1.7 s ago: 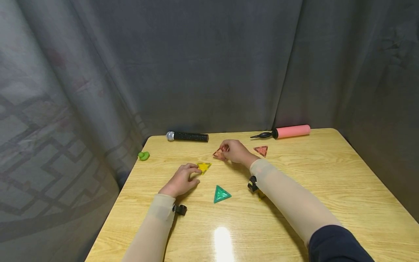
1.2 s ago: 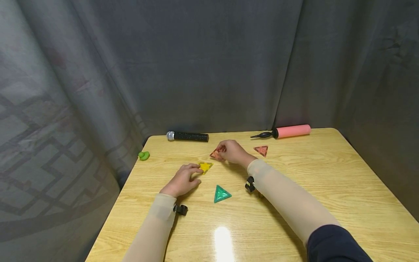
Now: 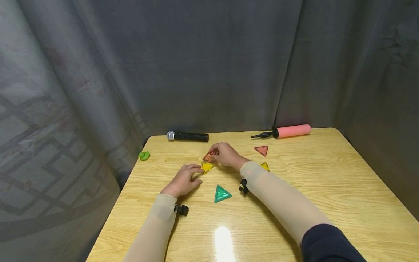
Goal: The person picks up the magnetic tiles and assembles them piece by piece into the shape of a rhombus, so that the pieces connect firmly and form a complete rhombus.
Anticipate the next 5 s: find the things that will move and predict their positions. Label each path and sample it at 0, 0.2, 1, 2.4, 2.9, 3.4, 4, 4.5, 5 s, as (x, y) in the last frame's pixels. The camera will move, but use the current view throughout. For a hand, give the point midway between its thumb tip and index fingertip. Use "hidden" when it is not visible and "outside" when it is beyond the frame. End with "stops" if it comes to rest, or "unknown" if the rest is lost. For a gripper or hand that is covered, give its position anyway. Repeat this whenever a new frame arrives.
yellow triangular magnetic tile: (208, 167) (208, 166) (208, 167) (223, 159) (224, 159) (224, 158) (224, 158) (228, 158) (229, 157)
red triangular magnetic tile: (209, 157) (209, 158) (208, 158) (224, 152) (226, 150) (226, 151) (226, 150) (230, 150) (230, 149)
left hand: (205, 178) (205, 178) (205, 177) (204, 176) (204, 176) (210, 178) (221, 185) (225, 192) (223, 196)
right hand: (212, 157) (212, 158) (215, 164) (231, 157) (233, 157) (233, 157) (233, 157) (237, 157) (238, 157)

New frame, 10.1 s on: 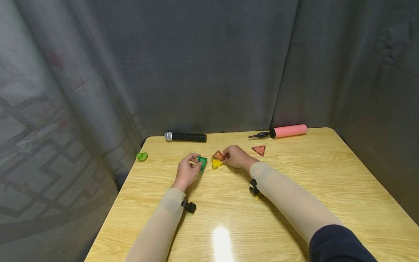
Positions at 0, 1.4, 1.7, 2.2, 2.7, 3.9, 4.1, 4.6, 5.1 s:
left hand: (203, 159) (205, 160) (206, 162) (207, 164) (208, 164) stops

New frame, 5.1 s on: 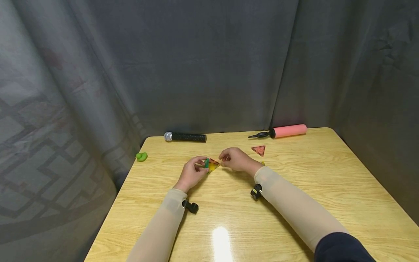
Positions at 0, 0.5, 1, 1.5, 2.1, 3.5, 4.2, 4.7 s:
yellow triangular magnetic tile: (263, 164) (262, 166) (261, 167) (260, 169) (271, 167) (278, 161) (279, 160) (281, 158)
right hand: (222, 163) (232, 163) (246, 162) (257, 165) (271, 166) (283, 158) (287, 154) (289, 151)

